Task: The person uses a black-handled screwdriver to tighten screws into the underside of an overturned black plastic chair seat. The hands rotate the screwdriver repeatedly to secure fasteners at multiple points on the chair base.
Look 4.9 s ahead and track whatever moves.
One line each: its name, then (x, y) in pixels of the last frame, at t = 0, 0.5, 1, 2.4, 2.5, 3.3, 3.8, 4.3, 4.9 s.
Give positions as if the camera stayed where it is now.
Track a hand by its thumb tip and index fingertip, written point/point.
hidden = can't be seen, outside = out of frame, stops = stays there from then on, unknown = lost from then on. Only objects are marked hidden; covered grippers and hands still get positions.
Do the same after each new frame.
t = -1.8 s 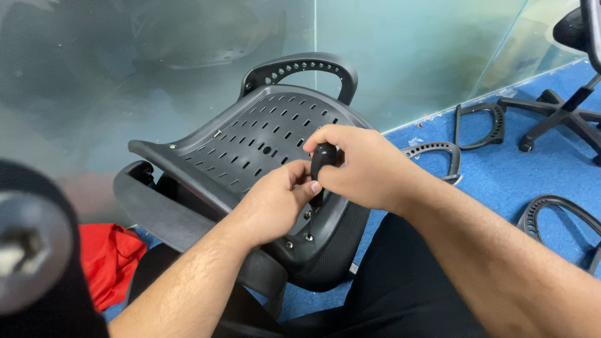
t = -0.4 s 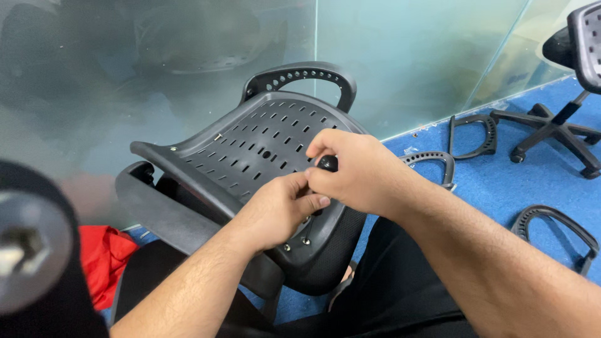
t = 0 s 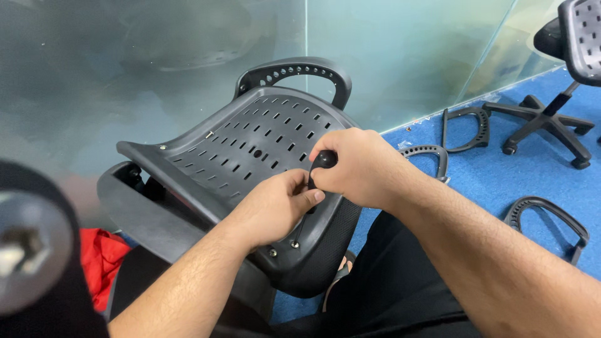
left hand: (321, 197)/(312, 196) (315, 190)/(310, 191) (310, 203)/(313, 193) (311, 194)/(305, 182) (308, 198)/(301, 183) (293, 219)/(290, 226) (294, 219)/(295, 227) (291, 219)/(286, 227) (289, 220)/(289, 225)
right hand: (318, 173)/(313, 160) (318, 183)/(314, 155) (294, 181)/(328, 172) (312, 180)/(312, 165) (313, 176)/(313, 159) (324, 172)/(325, 159) (321, 177)/(323, 162) (335, 167)/(336, 159) (333, 169)/(334, 159)

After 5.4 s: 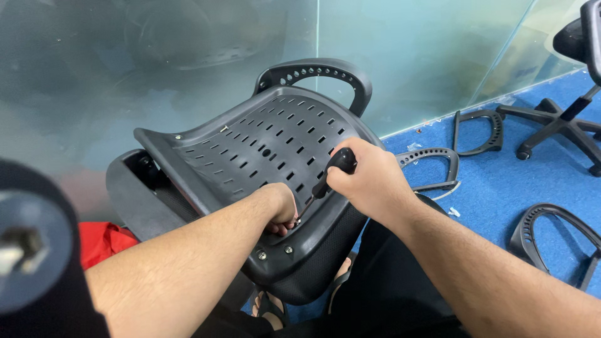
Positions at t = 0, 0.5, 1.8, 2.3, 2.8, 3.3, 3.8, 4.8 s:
black-handled screwdriver: (326, 181) (321, 181) (290, 169) (286, 188) (289, 190) (297, 185) (289, 187) (284, 158)
left hand: (290, 222)/(290, 227) (291, 221)/(291, 228) (287, 191)/(285, 181) (284, 212)/(278, 199) (287, 198)/(284, 189) (295, 212)/(285, 204) (288, 214)/(276, 210) (265, 209)/(245, 228)
right hand: (333, 172)/(336, 158) (323, 170)/(334, 160) (281, 175)/(287, 155) (281, 197)/(285, 179) (293, 189)/(288, 172) (302, 162)/(302, 155) (292, 170)/(291, 156) (273, 149)/(276, 108)

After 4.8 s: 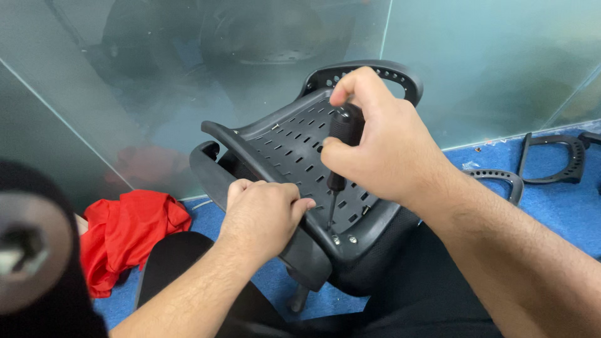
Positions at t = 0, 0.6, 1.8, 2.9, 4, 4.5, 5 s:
black-handled screwdriver: (340, 155) (349, 130) (341, 139) (349, 164) (333, 172) (323, 179) (324, 178)
black swivel chair with perforated panel: (308, 164) (318, 163) (310, 163) (326, 169) (319, 169) stops
left hand: (310, 204)/(288, 220) (345, 228)/(307, 222) (395, 244)/(360, 206) (301, 268)/(306, 234) (319, 262)/(319, 232) (324, 193)/(335, 194) (331, 199)/(315, 199)
right hand: (331, 145)/(338, 106) (334, 143)/(336, 115) (327, 157)/(326, 125) (339, 142)/(353, 131) (328, 165)/(332, 148) (322, 175)/(313, 168) (319, 167)/(315, 158)

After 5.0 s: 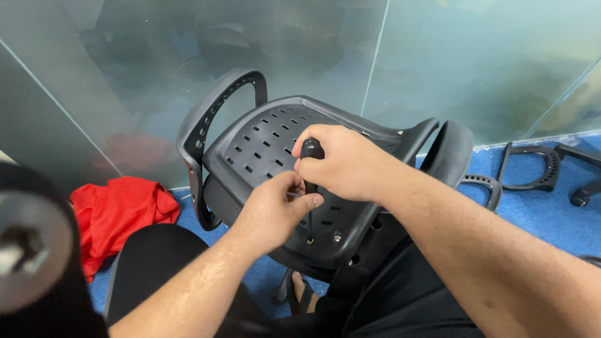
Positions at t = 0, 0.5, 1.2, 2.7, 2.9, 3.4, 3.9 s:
left hand: (317, 200)/(302, 200) (318, 203)/(311, 197) (321, 209)/(312, 204) (324, 198)/(331, 195) (326, 209)/(318, 200) (323, 202)/(329, 203) (328, 206)/(328, 203)
right hand: (305, 169)/(302, 160) (295, 168)/(304, 158) (290, 174)/(290, 167) (311, 170)/(310, 157) (312, 166)/(297, 158) (312, 174)/(309, 154) (313, 161)/(308, 157)

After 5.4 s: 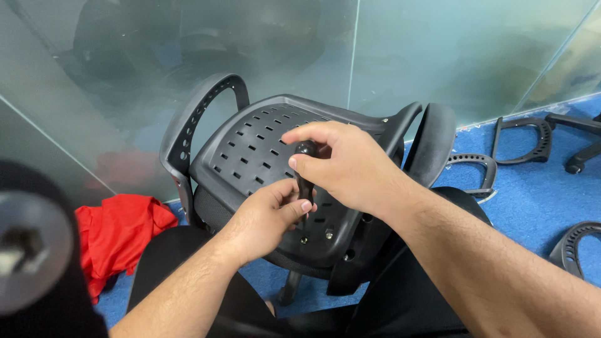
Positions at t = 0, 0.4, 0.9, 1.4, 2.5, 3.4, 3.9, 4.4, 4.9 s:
left hand: (309, 203)/(312, 206) (308, 202)/(314, 202) (309, 202)/(314, 209) (315, 204)/(314, 198) (306, 199)/(311, 195) (316, 206)/(306, 192) (315, 201)/(315, 193) (311, 198)/(311, 193) (314, 205)/(311, 197)
right hand: (297, 163)/(288, 144) (304, 168)/(279, 146) (299, 170)/(298, 152) (298, 159)/(305, 127) (282, 157)/(271, 140) (299, 157)/(275, 150) (306, 164)/(285, 151) (304, 155)/(282, 144) (300, 160)/(276, 150)

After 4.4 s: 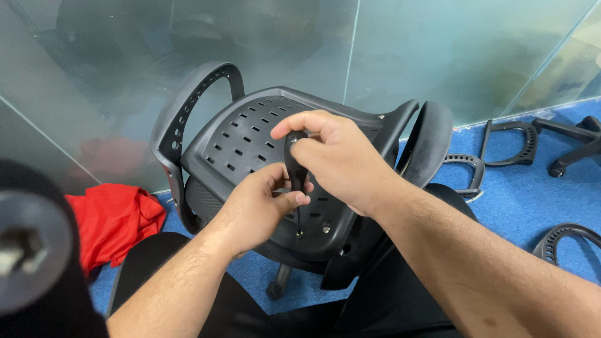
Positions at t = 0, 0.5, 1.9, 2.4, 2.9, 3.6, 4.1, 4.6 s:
left hand: (306, 197)/(307, 191) (309, 203)/(306, 196) (312, 204)/(292, 210) (305, 202)/(301, 199) (304, 203)/(307, 189) (300, 197)/(303, 187) (301, 200)/(306, 191) (301, 192)/(306, 180)
right hand: (300, 153)/(278, 141) (296, 158)/(272, 147) (284, 144)/(281, 148) (294, 151)/(270, 147) (285, 164)/(271, 154) (294, 147)/(274, 149) (296, 153)/(270, 155) (292, 146)/(273, 144)

